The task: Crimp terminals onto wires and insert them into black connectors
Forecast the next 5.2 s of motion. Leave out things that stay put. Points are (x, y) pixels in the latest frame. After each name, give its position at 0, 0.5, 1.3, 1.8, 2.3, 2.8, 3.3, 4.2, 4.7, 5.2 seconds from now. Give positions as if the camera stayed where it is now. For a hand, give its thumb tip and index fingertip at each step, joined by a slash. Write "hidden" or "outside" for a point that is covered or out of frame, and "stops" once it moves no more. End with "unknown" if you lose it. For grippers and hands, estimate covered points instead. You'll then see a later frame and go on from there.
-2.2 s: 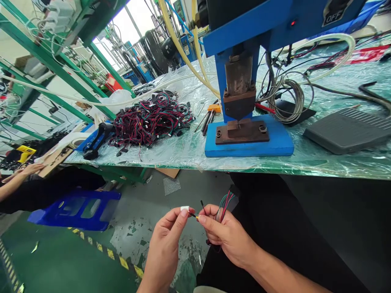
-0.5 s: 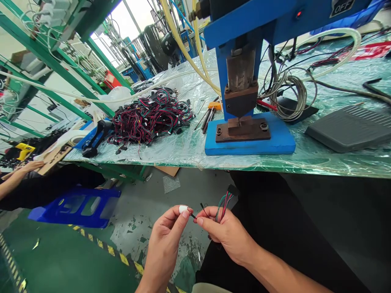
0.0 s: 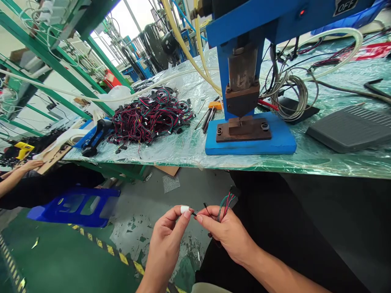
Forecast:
left hand: (189, 211)/(192, 213) (196, 215)/(196, 212) (193, 213)/(194, 212) (195, 212)/(195, 209) (198, 209)/(200, 207) (200, 208)/(201, 205) (197, 208)/(196, 205) (197, 205)/(197, 203) (192, 201)/(191, 199) (188, 198)/(189, 196)
right hand: (196, 215)/(197, 222) (196, 214)/(196, 224) (197, 216)/(199, 230) (200, 215)/(199, 227) (202, 210)/(204, 227) (202, 209)/(207, 228) (200, 212)/(199, 227) (203, 201)/(219, 222) (200, 206)/(216, 225) (216, 195)/(212, 215)

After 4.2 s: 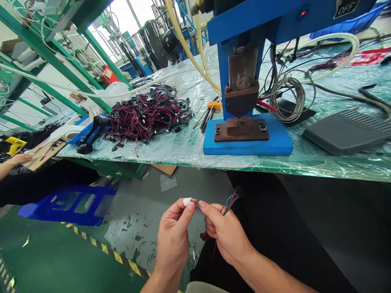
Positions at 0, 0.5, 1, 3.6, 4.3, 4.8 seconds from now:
multicolored wire harness with black connectors: (220, 213) (218, 214) (217, 214) (287, 157) (248, 142) (245, 146)
left hand: (194, 204)/(193, 202) (189, 201)/(188, 199) (184, 198)/(185, 195) (238, 128)/(235, 146) (246, 122)/(236, 143) unknown
right hand: (200, 200)/(215, 222) (197, 205)/(212, 224) (213, 195)/(209, 215) (273, 140)/(263, 166) (246, 147)/(235, 127) unknown

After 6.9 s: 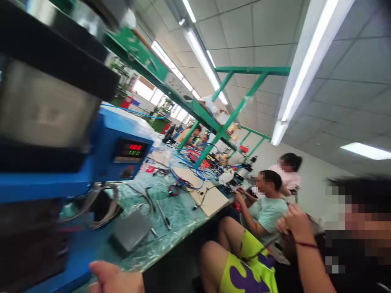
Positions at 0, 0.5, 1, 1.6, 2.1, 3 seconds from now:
multicolored wire harness with black connectors: hidden hidden (167, 267) (152, 253) (151, 253) (147, 248)

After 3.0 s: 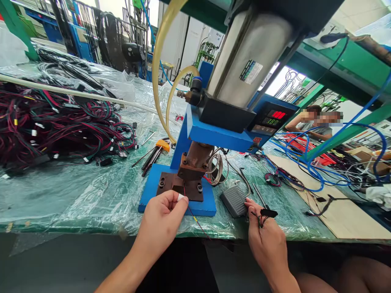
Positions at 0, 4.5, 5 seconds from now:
multicolored wire harness with black connectors: (261, 218) (218, 276) (223, 266)
right hand: (250, 210)/(245, 203) (200, 266)/(192, 275) (202, 254)/(194, 259)

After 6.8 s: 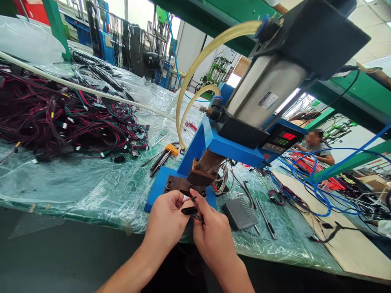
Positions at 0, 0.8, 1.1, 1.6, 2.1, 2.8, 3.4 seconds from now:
multicolored wire harness with black connectors: (192, 214) (189, 215) (249, 245) (261, 234) (258, 234) (258, 233) outside
right hand: (200, 217)/(191, 190) (198, 217)/(193, 191) (234, 226)/(231, 210) (251, 223)/(247, 214) (248, 223)/(245, 215) (248, 223)/(244, 215) (253, 264)/(234, 245)

